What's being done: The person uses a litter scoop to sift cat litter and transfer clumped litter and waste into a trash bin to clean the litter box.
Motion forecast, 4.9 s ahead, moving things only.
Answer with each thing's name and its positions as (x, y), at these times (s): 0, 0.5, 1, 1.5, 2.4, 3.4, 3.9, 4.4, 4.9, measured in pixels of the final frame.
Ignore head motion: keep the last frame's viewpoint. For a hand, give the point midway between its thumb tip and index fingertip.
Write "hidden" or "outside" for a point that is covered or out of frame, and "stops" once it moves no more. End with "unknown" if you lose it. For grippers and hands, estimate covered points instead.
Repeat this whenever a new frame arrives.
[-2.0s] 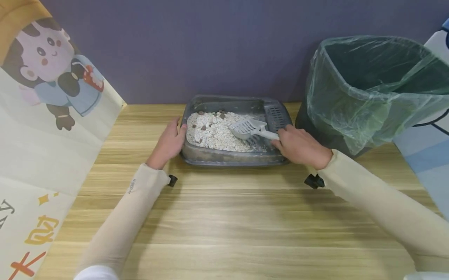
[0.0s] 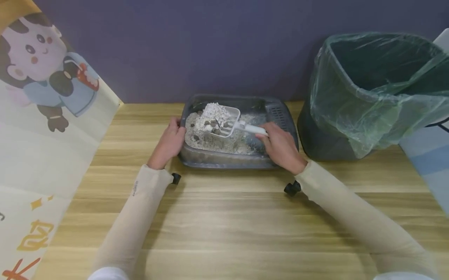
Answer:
white slotted litter scoop: (230, 124) (229, 118) (230, 114) (231, 115) (234, 113) (235, 118) stops
right hand: (259, 133) (260, 131) (262, 131) (262, 131) (266, 127) stops

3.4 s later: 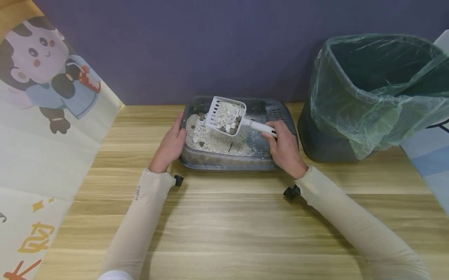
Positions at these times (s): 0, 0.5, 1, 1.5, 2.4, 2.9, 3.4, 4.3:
white slotted litter scoop: (236, 119) (238, 117) (233, 118) (235, 119) (240, 112) (235, 117) (235, 122) (243, 112)
right hand: (267, 129) (269, 128) (267, 133) (267, 130) (271, 127) (268, 131) (268, 130) (282, 124)

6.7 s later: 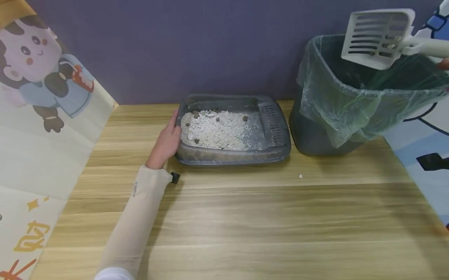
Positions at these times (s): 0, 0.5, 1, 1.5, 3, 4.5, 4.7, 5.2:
white slotted litter scoop: hidden (351, 28) (253, 122) (230, 140) (220, 118) (229, 113) (231, 112) (227, 112)

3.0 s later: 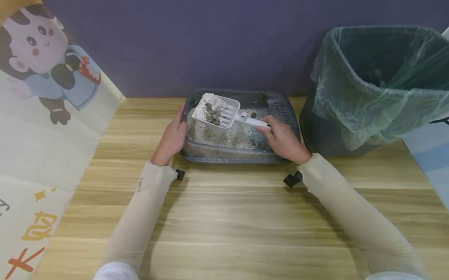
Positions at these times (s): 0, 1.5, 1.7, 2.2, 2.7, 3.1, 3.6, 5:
white slotted litter scoop: (227, 114) (237, 109) (238, 108) (234, 109) (235, 111) (239, 112) (236, 110) (239, 103)
right hand: (260, 125) (268, 119) (269, 118) (267, 121) (266, 120) (268, 118) (268, 121) (276, 114)

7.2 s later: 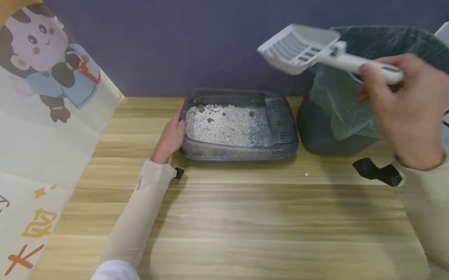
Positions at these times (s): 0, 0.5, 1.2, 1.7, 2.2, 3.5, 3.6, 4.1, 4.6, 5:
white slotted litter scoop: (317, 53) (244, 117) (220, 119) (230, 112) (229, 110) (231, 105) (231, 105) (233, 104) (231, 110) (226, 121)
right hand: (353, 72) (268, 113) (246, 121) (258, 123) (258, 125) (262, 123) (262, 122) (264, 120) (261, 123) (258, 130)

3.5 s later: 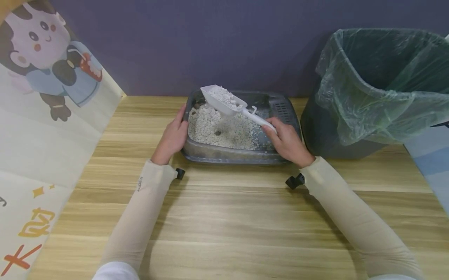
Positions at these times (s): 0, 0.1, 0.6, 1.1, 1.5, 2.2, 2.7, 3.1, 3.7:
white slotted litter scoop: (234, 107) (234, 107) (236, 106) (234, 112) (229, 123) (233, 119) (231, 117) (227, 122) (233, 118)

